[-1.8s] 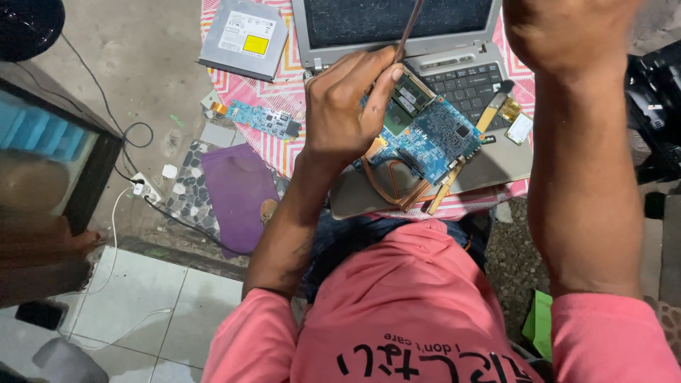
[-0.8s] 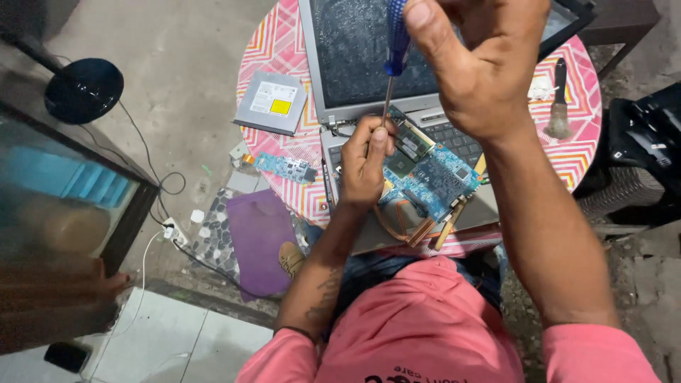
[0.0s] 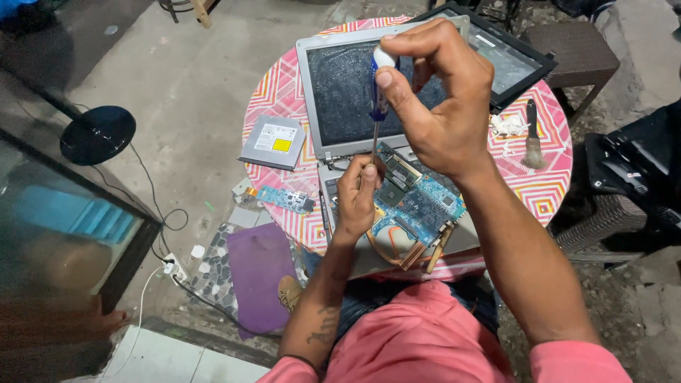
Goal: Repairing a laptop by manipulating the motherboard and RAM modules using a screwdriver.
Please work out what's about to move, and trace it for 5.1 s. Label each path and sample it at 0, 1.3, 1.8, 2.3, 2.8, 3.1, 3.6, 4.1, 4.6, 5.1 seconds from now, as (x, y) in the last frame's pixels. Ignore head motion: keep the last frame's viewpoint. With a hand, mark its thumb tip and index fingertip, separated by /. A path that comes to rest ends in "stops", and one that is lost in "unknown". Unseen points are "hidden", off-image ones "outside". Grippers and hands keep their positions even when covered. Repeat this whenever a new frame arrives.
long screwdriver with blue and white handle: (377, 126) (401, 182) (498, 188) (509, 190) (520, 196) (531, 203) (530, 206) (512, 196) (542, 211) (560, 245)
left hand: (371, 168)/(384, 172) (430, 224)/(429, 233) (426, 239)/(440, 233) (433, 268)/(439, 262) (432, 261)/(433, 257) (432, 256)/(431, 251) (424, 249)/(428, 249) (426, 253)/(429, 260) (408, 239)/(417, 251) (400, 236)/(409, 242)
right hand: (383, 67)/(387, 51) (424, 242)/(421, 260) (455, 238)/(444, 258) (470, 233)/(458, 248) (455, 238)/(450, 249) (457, 235)/(454, 248) (459, 233)/(453, 243) (457, 233)/(451, 249) (492, 236)/(472, 243) (528, 246)/(500, 246)

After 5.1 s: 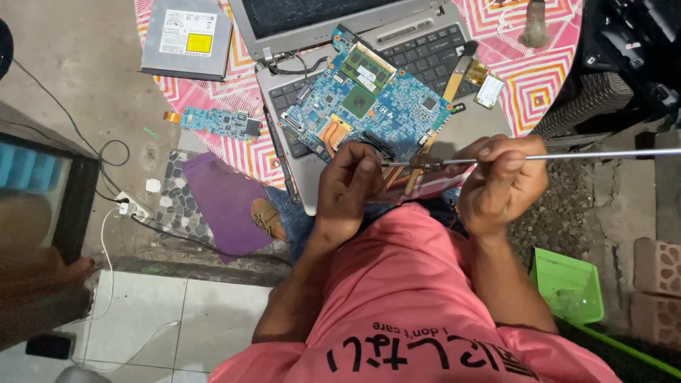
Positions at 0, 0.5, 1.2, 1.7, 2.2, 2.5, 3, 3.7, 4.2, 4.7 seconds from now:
long screwdriver with blue and white handle: (569, 156) (567, 152) (561, 149) (558, 151) (537, 116) (479, 57) (440, 51) (428, 55) (394, 50) (374, 58)
left hand: (369, 159)/(380, 166) (371, 160)/(381, 165) (366, 155)/(374, 161) (359, 152)/(368, 158) (318, 149)/(327, 134) (324, 155)/(323, 143) (340, 160)/(323, 138) (339, 159)/(325, 142) (342, 160)/(325, 144) (317, 144)/(316, 128)
right hand: (528, 161)/(490, 160) (524, 151)/(490, 153) (513, 149)/(481, 152) (492, 152)/(469, 150) (466, 128)/(442, 128) (400, 106)/(391, 115) (370, 108)/(364, 125) (362, 109)/(358, 123) (339, 112)/(343, 124) (322, 117)/(347, 126)

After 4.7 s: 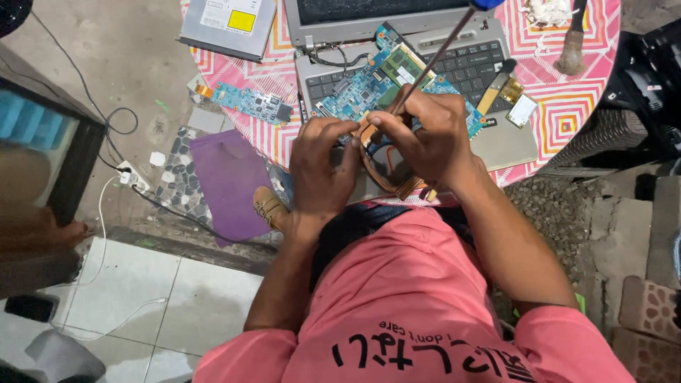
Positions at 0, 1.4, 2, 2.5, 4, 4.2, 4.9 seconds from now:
long screwdriver with blue and white handle: (434, 61) (422, 54) (415, 35) (454, 30) (454, 17) (446, 32) (437, 62)
left hand: (358, 138)/(360, 122) (401, 96)/(416, 79) (401, 93)/(403, 82) (413, 94)/(411, 60) (451, 59)/(427, 16) (451, 49)/(439, 22) (436, 70)/(437, 42)
right hand: (371, 112)/(392, 124) (392, 124)/(388, 119) (475, 52)/(475, 18) outside outside outside (477, 78)/(467, 46)

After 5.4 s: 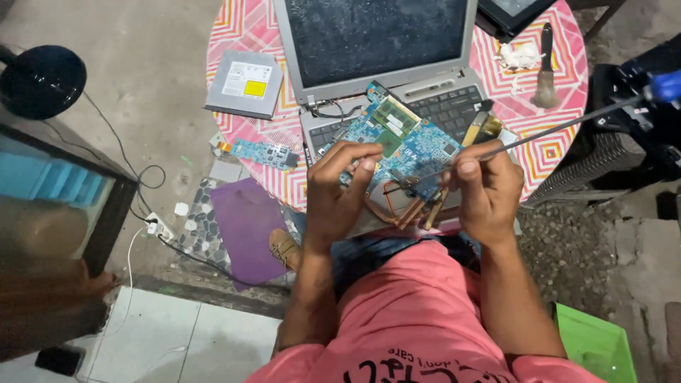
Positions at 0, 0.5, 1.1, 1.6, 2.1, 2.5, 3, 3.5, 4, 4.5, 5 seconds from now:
long screwdriver with blue and white handle: (548, 131) (577, 120) (584, 130) (579, 141) (573, 133) (574, 144) (573, 179) (570, 175) (570, 171) (549, 158) (506, 99)
left hand: (372, 159)/(385, 146) (420, 191)/(429, 181) (426, 190)/(420, 176) (418, 182)/(418, 174) (417, 182)/(427, 181) (381, 165)/(383, 163) (374, 168)/(375, 162) (370, 167)/(374, 158) (367, 165)/(371, 156) (357, 162)/(361, 150) (365, 175)/(365, 159)
right hand: (463, 158)/(450, 168) (495, 155)/(475, 163) (502, 152)/(481, 160) (512, 153)/(486, 159) (494, 155)/(472, 162) (505, 157)/(479, 165) (539, 179)/(510, 175) (531, 172)/(499, 169) (523, 167)/(495, 164) (507, 159)/(481, 154) (459, 120)/(446, 130)

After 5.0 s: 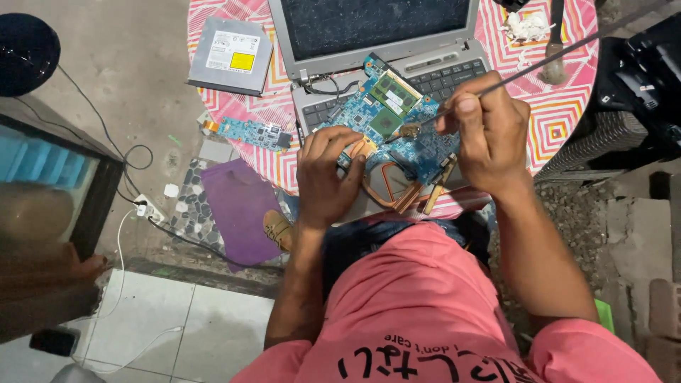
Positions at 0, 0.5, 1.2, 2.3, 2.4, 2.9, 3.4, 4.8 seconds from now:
long screwdriver with blue and white handle: (521, 72) (468, 67) (464, 66) (456, 66) (456, 67) (433, 65) (406, 86) (425, 66)
left hand: (362, 156)/(363, 138) (363, 165)/(367, 149) (368, 162)/(368, 156) (369, 162)/(367, 157) (369, 162)/(367, 156) (376, 147)/(373, 142) (382, 144)/(377, 143) (378, 141)/(385, 131)
right hand: (468, 96)/(452, 107) (417, 108)/(410, 117) (411, 108)/(403, 121) (407, 109)/(402, 119) (406, 109)/(401, 120) (390, 113)/(398, 128) (370, 126)/(391, 142) (380, 126)/(393, 134)

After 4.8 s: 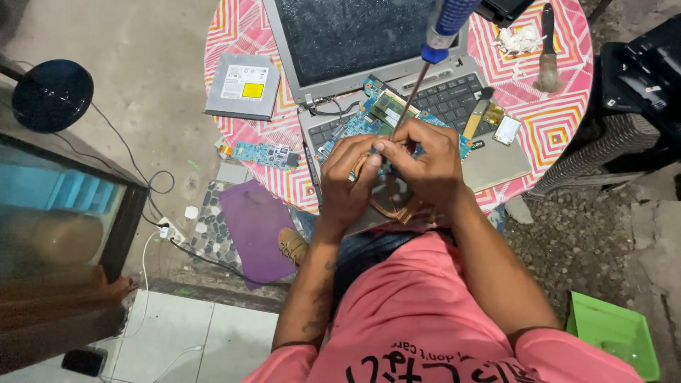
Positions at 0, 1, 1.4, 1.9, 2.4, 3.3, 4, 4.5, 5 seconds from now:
long screwdriver with blue and white handle: (417, 85) (416, 83) (407, 82) (407, 84) (404, 89) (402, 92) (405, 93) (410, 91) (414, 95)
right hand: (379, 141)/(392, 148) (378, 140)/(394, 142) (379, 139)/(389, 142) (380, 135)/(386, 138) (378, 138)/(391, 140) (382, 137)/(379, 133) (494, 14)/(473, 15) unknown

